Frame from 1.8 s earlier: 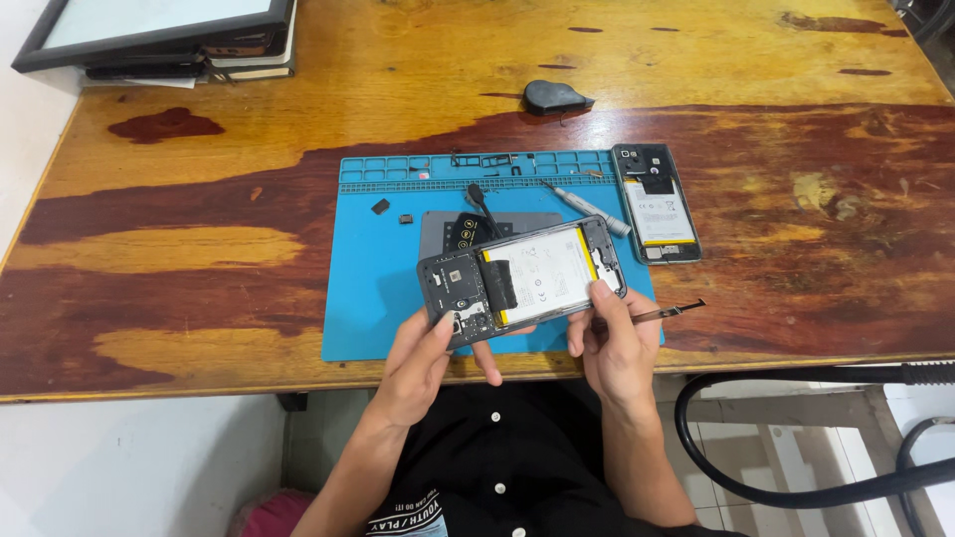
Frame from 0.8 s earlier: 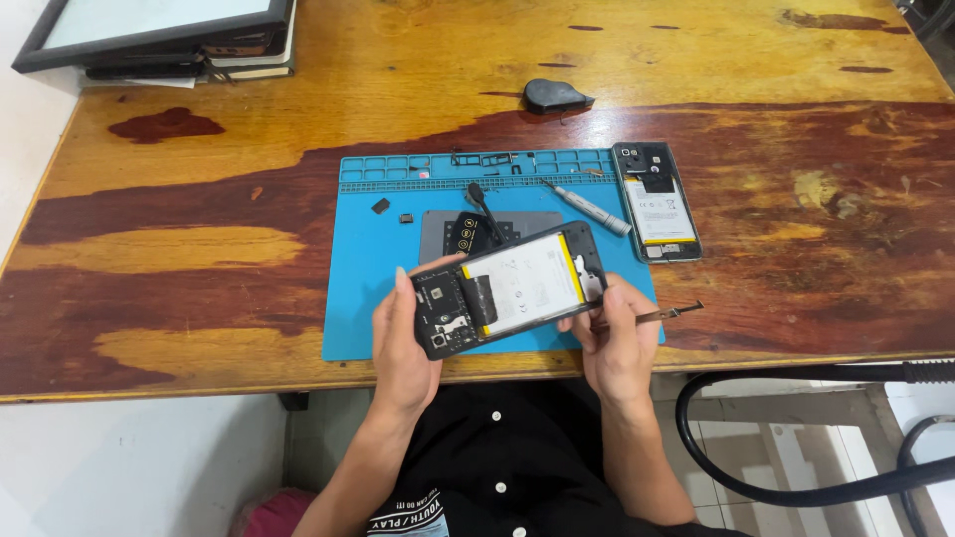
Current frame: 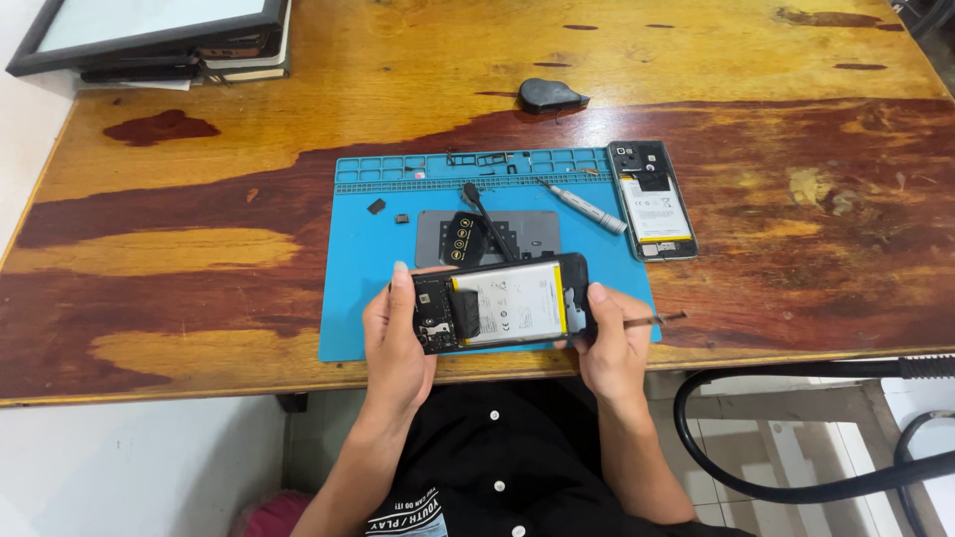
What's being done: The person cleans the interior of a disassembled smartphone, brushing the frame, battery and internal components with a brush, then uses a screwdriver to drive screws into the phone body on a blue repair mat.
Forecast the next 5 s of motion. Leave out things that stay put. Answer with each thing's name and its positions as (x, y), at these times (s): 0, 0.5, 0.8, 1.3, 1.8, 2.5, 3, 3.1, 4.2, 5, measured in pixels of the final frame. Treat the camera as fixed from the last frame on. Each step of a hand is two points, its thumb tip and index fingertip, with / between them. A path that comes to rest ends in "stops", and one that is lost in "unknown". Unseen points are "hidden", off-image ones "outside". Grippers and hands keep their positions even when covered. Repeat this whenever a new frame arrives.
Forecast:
opened smartphone with exposed battery: (501, 304) (501, 321) (501, 323) (515, 308) (527, 290) (478, 279) (498, 271) (498, 274) stops
thin flex ribbon cable: (652, 319) (648, 315) (649, 318) (658, 309) (678, 302) (650, 312) (630, 318) (631, 317) (639, 309) hidden
left hand: (396, 274)/(449, 276) (463, 293)/(479, 292) (462, 289)/(475, 298) (415, 277)/(454, 292) (432, 284)/(481, 297) (476, 309)/(437, 261) (494, 320)/(485, 284) (499, 322)/(499, 298) (488, 320)/(503, 326) (501, 327)/(510, 319)
right hand: (599, 289)/(568, 314) (589, 282)/(582, 323) (591, 286)/(580, 328) (621, 279)/(589, 301) (644, 270)/(605, 293) (537, 307)/(535, 301) (568, 292)/(552, 278) (571, 290)/(552, 275) (578, 285)/(556, 275) (528, 329)/(546, 279)

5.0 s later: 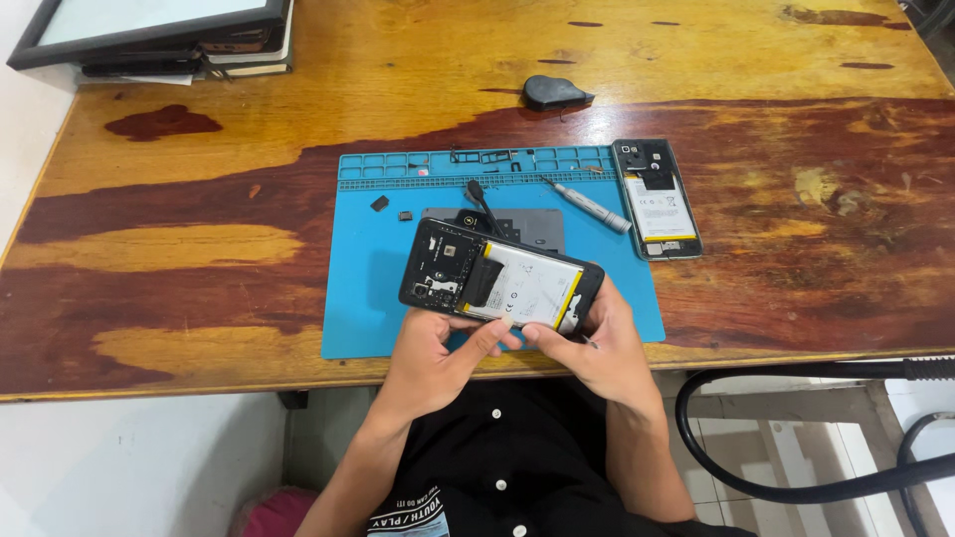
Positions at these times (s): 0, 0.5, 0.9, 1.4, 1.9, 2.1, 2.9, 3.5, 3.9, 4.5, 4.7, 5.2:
opened smartphone with exposed battery: (501, 277) (502, 279) (506, 283) (502, 283) (480, 291) (446, 297) (406, 262) (351, 268) (336, 286) (322, 299) stops
black long-handled brush: (491, 222) (491, 222) (491, 222) (491, 222) (491, 222) (491, 222) (502, 261) (480, 319) (470, 331) (470, 340) (494, 300) (478, 331)
thin flex ribbon cable: hidden hidden (619, 335) (655, 325) (635, 316) (610, 318) (510, 325) (569, 352) (553, 372) (572, 375) (587, 354) (582, 361)
left hand: (504, 325)/(513, 317) (505, 325)/(512, 319) (454, 306)/(506, 309) (441, 292)/(492, 305) (404, 296)/(459, 288) (429, 350)/(451, 272) (367, 268)/(397, 221) (377, 283)/(348, 231) (326, 286)/(356, 245) (319, 294)/(333, 255) (303, 300)/(326, 253) (309, 297)/(337, 246)
right hand: (531, 327)/(549, 278) (531, 324)/(553, 275) (553, 296)/(558, 284) (588, 286)/(572, 296) (586, 287)/(563, 317) (541, 310)/(538, 349) (531, 298)/(537, 264) (538, 312)/(531, 308) (514, 327)/(522, 319) (512, 339)/(513, 335) (531, 311)/(532, 303) (521, 328)/(520, 318)

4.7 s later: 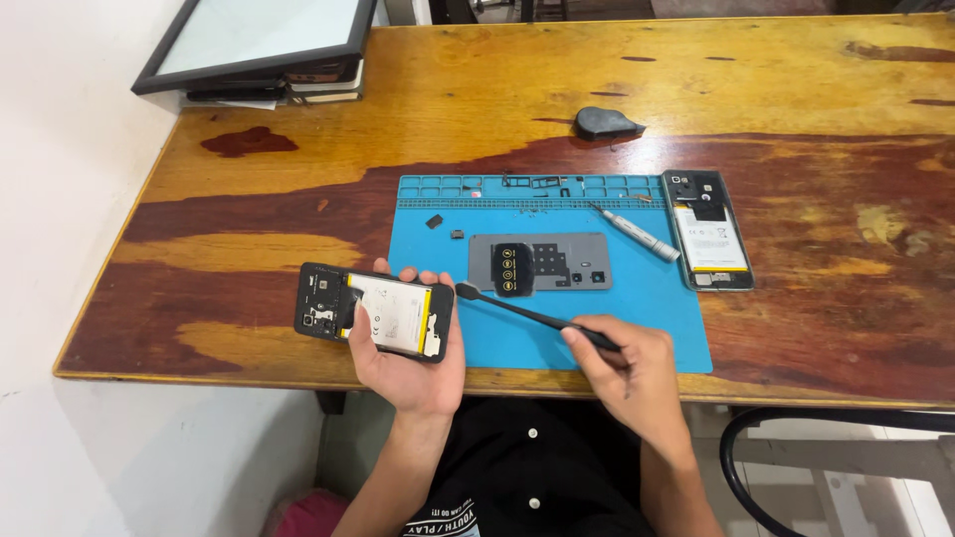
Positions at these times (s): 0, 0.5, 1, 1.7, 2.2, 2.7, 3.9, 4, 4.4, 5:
opened smartphone with exposed battery: (375, 312) (377, 309) (385, 301) (469, 293) (382, 309) (384, 306) (392, 298) (397, 296) (458, 292) (437, 299)
black long-handled brush: (539, 318) (520, 347) (510, 357) (524, 337) (513, 365) (535, 319) (513, 359) (531, 328) (557, 306) (536, 325)
thin flex ribbon cable: (627, 382) (621, 389) (629, 393) (637, 386) (619, 409) (645, 382) (619, 402) (626, 395) (654, 367) (626, 379)
left hand: (355, 307)/(380, 264) (362, 304)/(390, 258) (326, 325)/(403, 253) (411, 276)/(520, 278) (322, 323)/(393, 268) (325, 316)/(399, 266) (330, 307)/(411, 252) (335, 299)/(419, 248) (390, 280)/(497, 255) (476, 308)/(474, 263)
right hand: (571, 334)/(572, 326) (560, 350)/(560, 340) (565, 356)/(567, 348) (570, 344)/(573, 338) (553, 364)/(555, 355) (579, 332)/(578, 325) (560, 361)/(562, 350) (576, 337)/(575, 332) (595, 320)/(595, 313) (571, 339)/(575, 344)

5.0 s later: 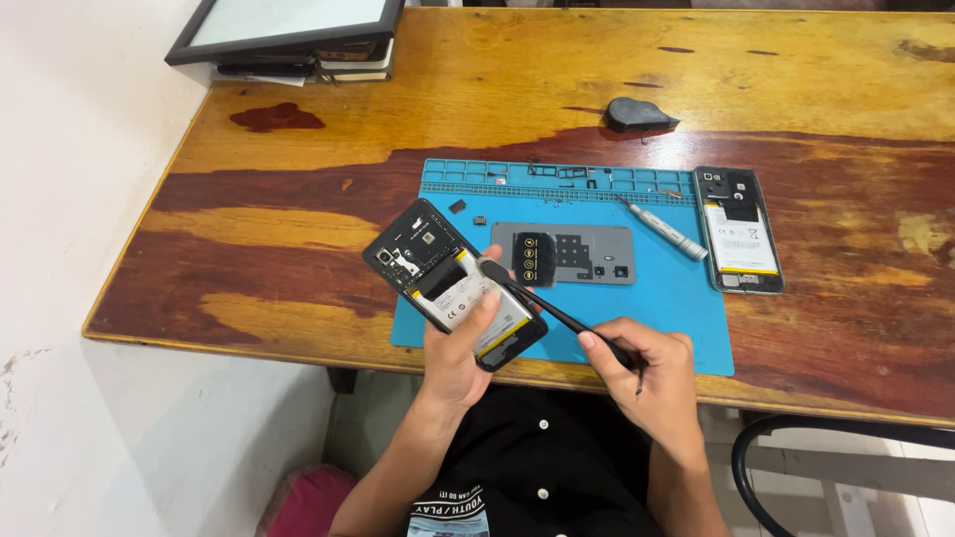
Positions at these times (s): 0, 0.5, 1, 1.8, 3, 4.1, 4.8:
opened smartphone with exposed battery: (454, 285) (461, 295) (429, 283) (407, 313) (459, 316) (518, 306) (392, 304)
black long-handled brush: (558, 315) (554, 321) (551, 326) (559, 337) (572, 333) (607, 316) (545, 342)
thin flex ribbon cable: (640, 377) (637, 395) (627, 394) (629, 388) (636, 378) (666, 373) (612, 392)
left hand: (493, 296)/(493, 251) (506, 309)/(491, 272) (445, 276)/(445, 248) (430, 305)/(431, 280) (513, 329)/(507, 292) (554, 331)/(557, 291) (314, 357)/(393, 254)
right hand: (587, 334)/(590, 339) (581, 343)/(586, 347) (577, 347)/(597, 356) (573, 350)/(594, 357) (576, 343)/(593, 353) (607, 328)/(621, 346) (567, 352)/(571, 342)

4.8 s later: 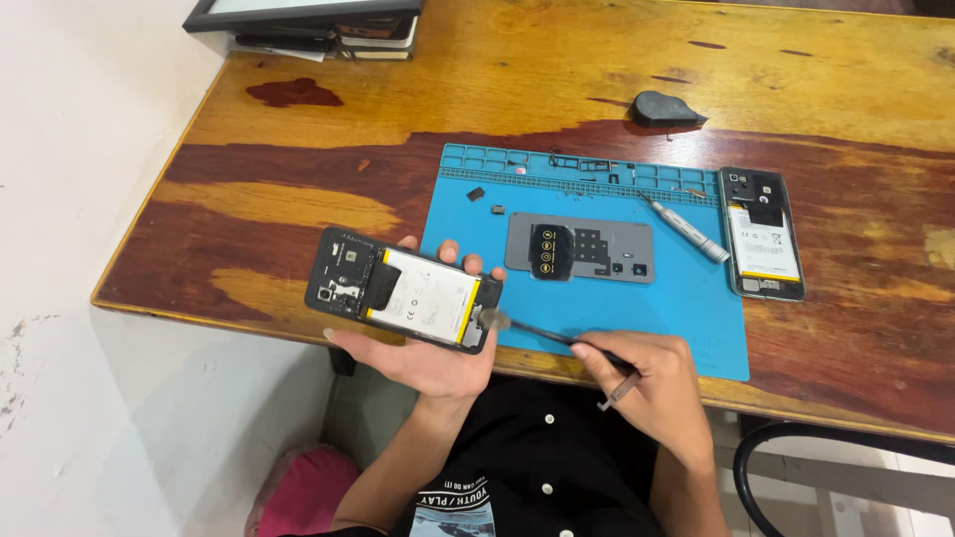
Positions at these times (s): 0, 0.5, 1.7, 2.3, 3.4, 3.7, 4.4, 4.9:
opened smartphone with exposed battery: (403, 289) (408, 288) (433, 289) (460, 296) (440, 300) (451, 304) (478, 307) (495, 314)
black long-handled brush: (554, 337) (559, 338) (557, 364) (560, 367) (551, 369) (556, 369) (559, 371) (562, 376)
thin flex ribbon cable: (619, 391) (618, 386) (606, 404) (601, 409) (595, 417) (598, 412) (600, 417) (603, 422)
left hand: (322, 339)/(407, 239) (324, 325)/(418, 245) (364, 325)/(463, 249) (401, 344)/(501, 265) (372, 335)/(472, 269) (376, 364)/(484, 273) (430, 375)/(506, 266) (466, 375)/(520, 283)
right hand: (576, 348)/(580, 338) (573, 347)/(582, 341) (567, 374)/(578, 361) (565, 377)/(575, 361) (562, 378)/(575, 368) (564, 378)/(574, 369) (564, 381)/(570, 370) (561, 386)/(568, 372)

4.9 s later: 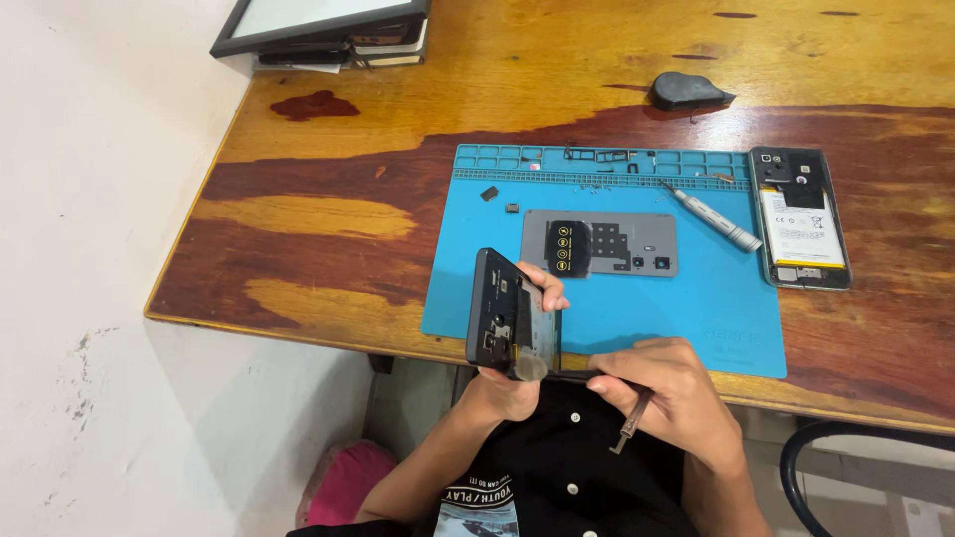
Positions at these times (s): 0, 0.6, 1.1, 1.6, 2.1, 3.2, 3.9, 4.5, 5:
opened smartphone with exposed battery: (513, 313) (515, 310) (532, 310) (540, 327) (532, 338) (447, 293) (422, 301) (483, 287) (509, 293)
black long-handled brush: (588, 374) (580, 358) (605, 315) (593, 341) (611, 308) (565, 351) (580, 322) (571, 329) (583, 319)
thin flex ribbon cable: (631, 421) (632, 414) (674, 401) (660, 422) (659, 385) (624, 413) (635, 382) (625, 395) (653, 385)
left hand: (484, 376)/(540, 281) (464, 332)/(554, 271) (513, 336)/(534, 247) (496, 313)/(586, 278) (489, 322)/(592, 302) (372, 306)/(427, 227) (350, 331)/(409, 244) (417, 293)/(514, 243) (442, 293)/(549, 257)
right hand: (586, 384)/(594, 370) (588, 371)/(592, 351) (621, 338)/(623, 313) (601, 359)/(607, 329) (617, 326)/(629, 297) (581, 371)/(573, 340) (595, 344)/(598, 313) (589, 352)/(594, 328) (600, 341)/(604, 309)

